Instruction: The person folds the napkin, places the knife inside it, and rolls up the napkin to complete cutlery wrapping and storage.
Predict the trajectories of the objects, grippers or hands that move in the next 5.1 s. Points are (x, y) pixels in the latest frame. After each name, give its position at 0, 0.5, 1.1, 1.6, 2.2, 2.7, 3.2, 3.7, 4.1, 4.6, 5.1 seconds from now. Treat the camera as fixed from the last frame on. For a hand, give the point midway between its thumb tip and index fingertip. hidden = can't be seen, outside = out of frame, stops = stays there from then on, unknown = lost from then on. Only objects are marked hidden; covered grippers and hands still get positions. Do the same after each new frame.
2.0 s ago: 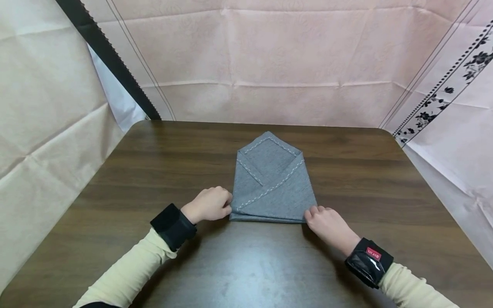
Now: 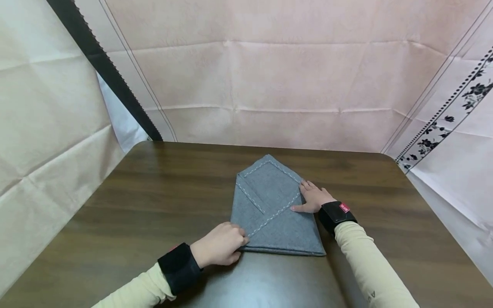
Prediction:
left hand: (240, 249) (240, 246) (241, 246) (248, 249) (246, 247) (242, 235) (243, 225) (240, 224) (241, 223) (238, 221) (234, 230)
right hand: (294, 196) (289, 245) (297, 247) (296, 245) (294, 241) (297, 240) (292, 228) (294, 228) (300, 229) (303, 229) (307, 238)

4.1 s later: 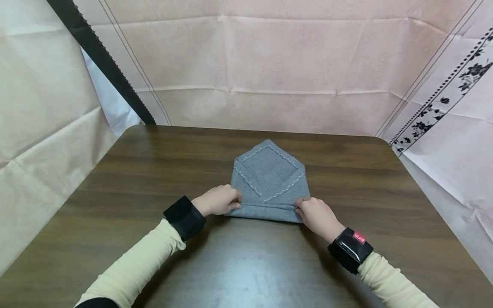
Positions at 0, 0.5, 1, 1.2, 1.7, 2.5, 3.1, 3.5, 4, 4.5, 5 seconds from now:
gray cloth napkin with white stitching: (270, 185) (269, 185) (270, 185) (270, 186) (269, 185) (271, 191) (271, 191) (271, 189) (270, 189) (271, 191) (270, 199)
left hand: (238, 207) (234, 205) (230, 214) (231, 221) (237, 215) (234, 213) (232, 204) (230, 203) (228, 213) (226, 213) (224, 223)
right hand: (296, 212) (299, 212) (302, 221) (305, 221) (304, 217) (309, 217) (311, 209) (311, 210) (310, 219) (312, 220) (312, 231)

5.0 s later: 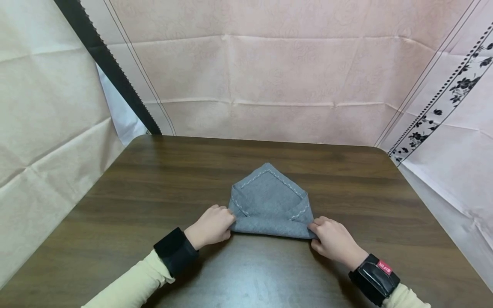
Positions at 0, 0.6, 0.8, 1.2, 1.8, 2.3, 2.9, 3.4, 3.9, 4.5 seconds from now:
left hand: (225, 229) (227, 227) (227, 218) (227, 210) (225, 212) (227, 218) (230, 207) (232, 198) (240, 205) (238, 208)
right hand: (311, 237) (310, 232) (309, 224) (310, 215) (306, 215) (307, 221) (313, 211) (312, 200) (300, 209) (301, 216)

